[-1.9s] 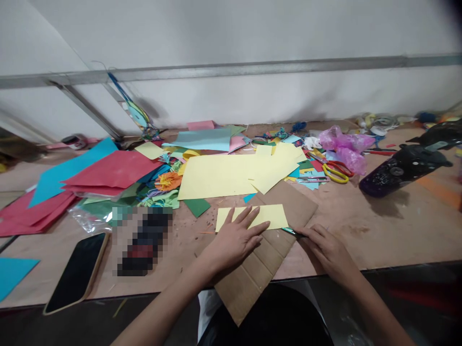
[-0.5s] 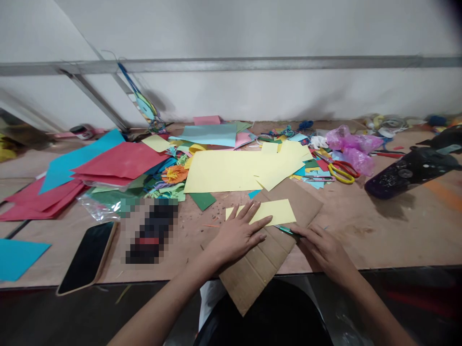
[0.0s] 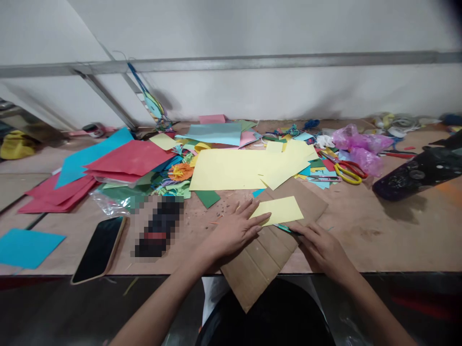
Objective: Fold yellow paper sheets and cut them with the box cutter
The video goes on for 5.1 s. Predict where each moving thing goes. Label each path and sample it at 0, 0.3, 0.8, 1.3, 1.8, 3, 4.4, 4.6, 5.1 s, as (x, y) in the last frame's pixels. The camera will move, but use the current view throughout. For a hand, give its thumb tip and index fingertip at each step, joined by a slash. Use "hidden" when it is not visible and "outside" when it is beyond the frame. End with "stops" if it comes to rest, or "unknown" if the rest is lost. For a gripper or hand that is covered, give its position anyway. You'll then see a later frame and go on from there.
green box cutter: (292, 231) (290, 231) (290, 233) (300, 233) (319, 233) (320, 232) (291, 233) (286, 233) (284, 235)
left hand: (261, 229)/(271, 216) (263, 234)/(269, 218) (265, 237)/(271, 219) (267, 236)/(273, 218) unknown
right hand: (301, 237)/(288, 227) (300, 237)/(287, 227) (301, 240)/(288, 231) (314, 240)/(301, 230) (331, 240)/(317, 230) (331, 239)/(319, 229) (302, 239)/(289, 228) (298, 240)/(286, 230) (297, 242)/(283, 233)

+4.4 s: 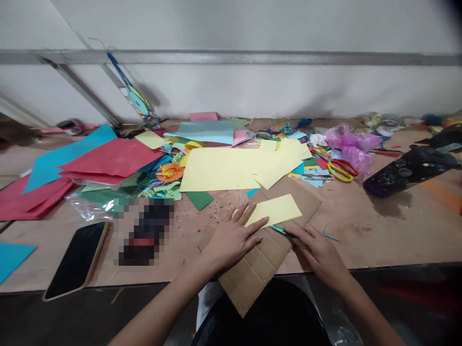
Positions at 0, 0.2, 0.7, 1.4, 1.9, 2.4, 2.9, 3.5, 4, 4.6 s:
narrow folded yellow paper strip: (269, 211) (270, 211) (270, 212) (268, 213) (268, 212) (268, 212) (268, 212) (269, 213) (266, 210) (259, 213)
green box cutter: (286, 233) (281, 232) (279, 235) (272, 238) (270, 238) (263, 242) (258, 243) (253, 250) (268, 249) (265, 248)
left hand: (262, 237)/(267, 218) (262, 237)/(268, 218) (263, 237)/(269, 218) (249, 232)/(259, 219) (241, 231)/(251, 218) (241, 231)/(251, 217) (240, 232)/(250, 217) (242, 232)/(250, 217) (246, 226)/(247, 202) (243, 205)/(238, 207)
right hand: (297, 238)/(284, 228) (293, 239)/(281, 229) (292, 242)/(278, 232) (285, 243)/(272, 235) (283, 242)/(270, 235) (278, 246)/(263, 238) (273, 247)/(258, 239) (268, 253)/(253, 247) (282, 253)/(269, 245) (278, 254)/(267, 247)

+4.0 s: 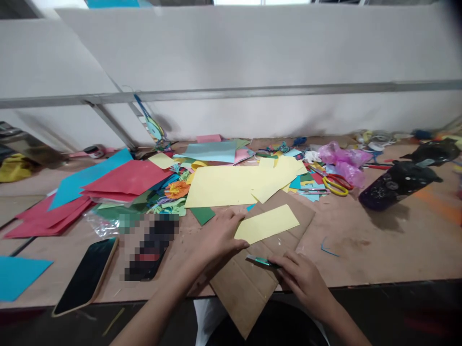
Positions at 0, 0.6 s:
left hand: (246, 241)/(247, 217) (242, 219)/(238, 222)

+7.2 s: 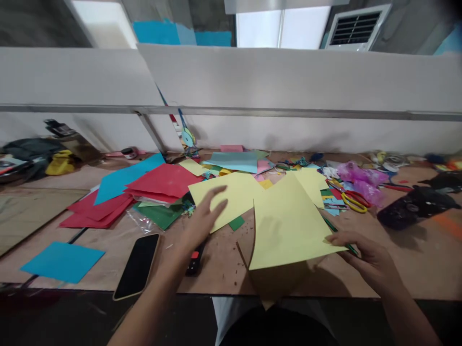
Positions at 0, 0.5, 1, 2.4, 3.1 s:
yellow paper sheet: (289, 228) (309, 254) (306, 244) (305, 254) (306, 256)
left hand: (225, 201)/(225, 189) (285, 304)/(292, 273) (282, 231)/(283, 227) (281, 270)/(285, 246) (287, 264)/(289, 245)
right hand: (336, 247)/(333, 244) (360, 273)/(361, 278) (333, 236)/(333, 240) (332, 247)/(331, 245) (332, 248)/(326, 240)

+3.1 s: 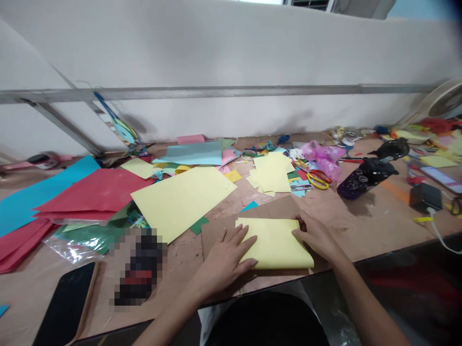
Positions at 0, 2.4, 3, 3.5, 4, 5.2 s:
yellow paper sheet: (273, 244) (260, 235) (261, 231) (260, 230) (261, 230) (259, 238)
right hand: (297, 231)/(292, 224) (280, 203)/(284, 211) (281, 203)/(285, 211) (281, 203)/(285, 208) (281, 204)/(285, 208) (277, 207)/(283, 211)

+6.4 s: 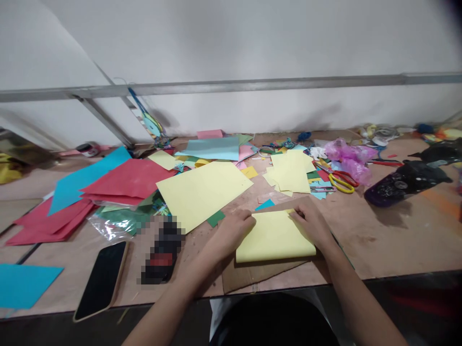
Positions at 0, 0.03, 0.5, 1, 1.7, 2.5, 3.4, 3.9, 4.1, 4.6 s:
yellow paper sheet: (275, 236) (275, 237) (275, 238) (275, 238) (275, 236) (271, 238) (272, 240) (271, 239) (269, 238) (266, 244)
left hand: (248, 226)/(255, 229) (249, 227)/(255, 229) (260, 265)/(265, 232) (262, 269)/(267, 235) (259, 265)/(266, 234) (235, 271)/(245, 241) (245, 227)/(247, 219) (257, 225)/(261, 214) (270, 220)/(271, 209) (264, 218)/(263, 221)
right hand: (291, 212)/(296, 219) (291, 212)/(297, 219) (291, 213)/(297, 219) (296, 212)/(297, 202) (270, 295)/(259, 264) (307, 281)/(300, 254) (297, 219)/(290, 212) (296, 218)/(296, 214) (292, 214)/(290, 209) (286, 211)/(290, 216)

